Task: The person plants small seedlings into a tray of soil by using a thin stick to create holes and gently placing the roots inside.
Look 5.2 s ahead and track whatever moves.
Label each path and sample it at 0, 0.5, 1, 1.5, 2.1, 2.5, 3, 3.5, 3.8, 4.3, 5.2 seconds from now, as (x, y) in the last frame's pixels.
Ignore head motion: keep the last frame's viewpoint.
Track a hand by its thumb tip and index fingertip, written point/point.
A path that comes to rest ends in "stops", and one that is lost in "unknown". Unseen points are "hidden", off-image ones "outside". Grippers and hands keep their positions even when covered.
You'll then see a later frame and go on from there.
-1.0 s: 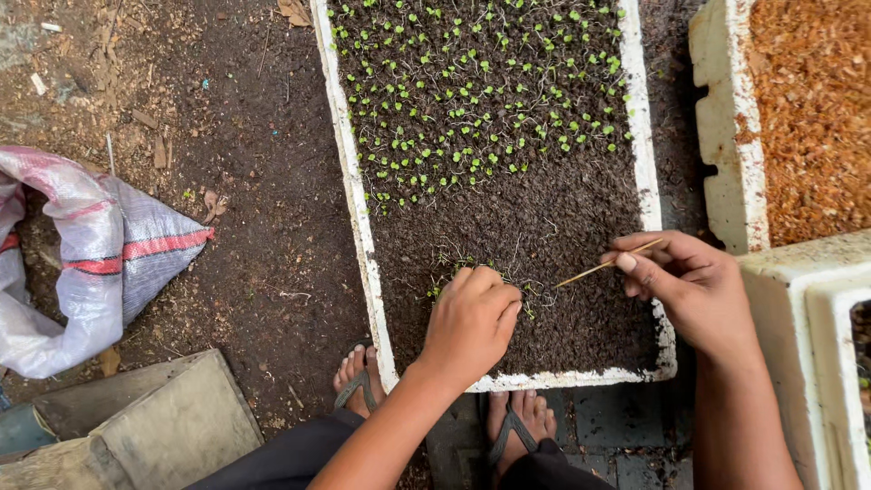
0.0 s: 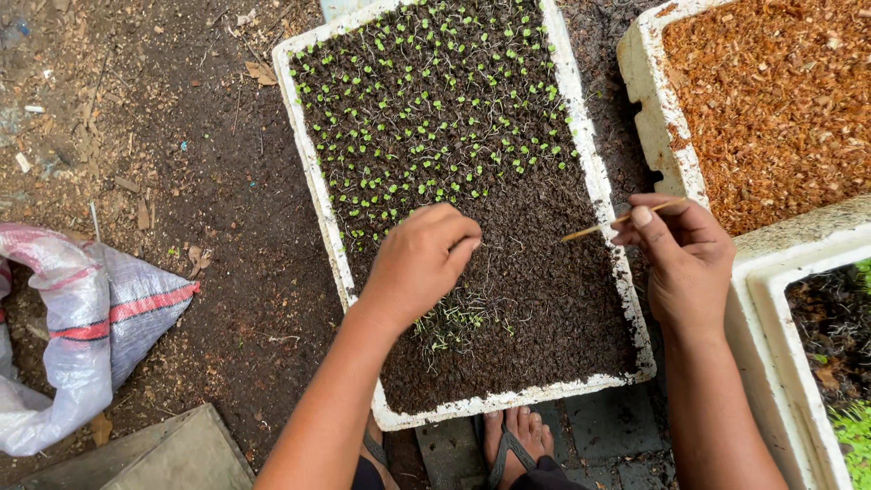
thin wooden stick: (615, 220) (649, 153) (627, 146) (634, 147) (612, 148) (608, 154) (592, 213) (554, 303) (543, 308) (584, 260) (614, 153)
tiny green seedling: (483, 245) (544, 187) hidden hidden hidden (575, 158) (575, 158) (575, 158) (575, 158) (575, 158) hidden
left hand: (480, 243)/(479, 240) (537, 181)/(539, 185) (574, 151)/(574, 159) (579, 147)/(575, 158) (576, 139)/(578, 155) (480, 209)/(486, 209) (443, 294)/(447, 281) (514, 342)/(503, 328) (509, 338)/(503, 329) (494, 338)/(496, 338) (536, 182)/(542, 188)
right hand: (638, 212)/(635, 201) (674, 140)/(670, 134) (641, 132)/(637, 126) (647, 138)/(645, 134) (621, 135)/(616, 134) (614, 143)/(618, 143) (608, 209)/(610, 193) (566, 299)/(560, 290) (554, 301)/(549, 290) (598, 258)/(595, 250) (629, 140)/(622, 139)

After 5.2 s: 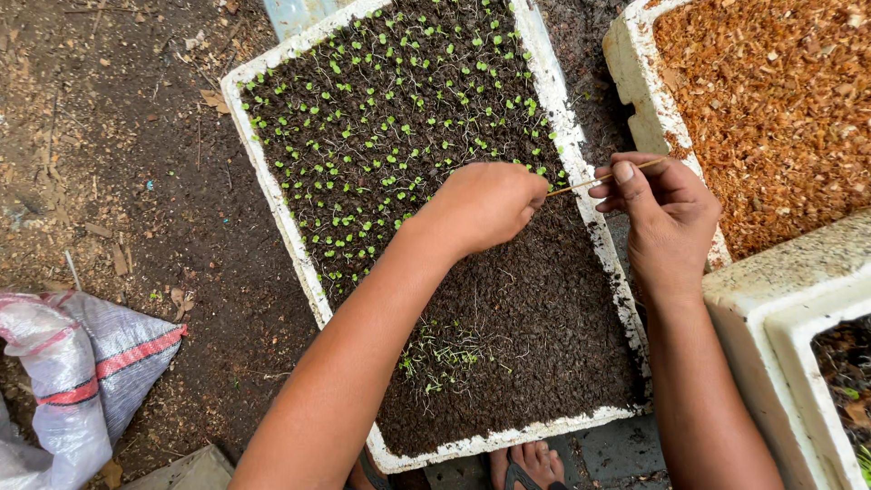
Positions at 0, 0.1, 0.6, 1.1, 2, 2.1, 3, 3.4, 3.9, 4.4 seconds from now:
thin wooden stick: (606, 177) (599, 177) (593, 176) (586, 181) (559, 322) (553, 342) (546, 337) (583, 296) (605, 195) (572, 181)
tiny green seedling: hidden hidden hidden hidden hidden hidden (493, 374) (479, 388) (496, 241) hidden
left hand: (522, 208)/(530, 213) (525, 202)/(528, 201) (527, 183)/(528, 187) (533, 184)/(537, 196) (489, 384)/(488, 378) (497, 392)/(493, 386) (485, 387)/(493, 380) (467, 390)/(464, 395) (483, 236)/(489, 244) (502, 196)/(512, 204)
right hand: (622, 164)/(614, 160) (613, 163)/(606, 159) (612, 160)/(604, 157) (598, 165)/(593, 163) (572, 323)/(561, 305) (565, 340)/(552, 325) (559, 331)/(549, 319) (600, 289)/(595, 275) (625, 183)/(624, 177) (584, 168)/(581, 166)

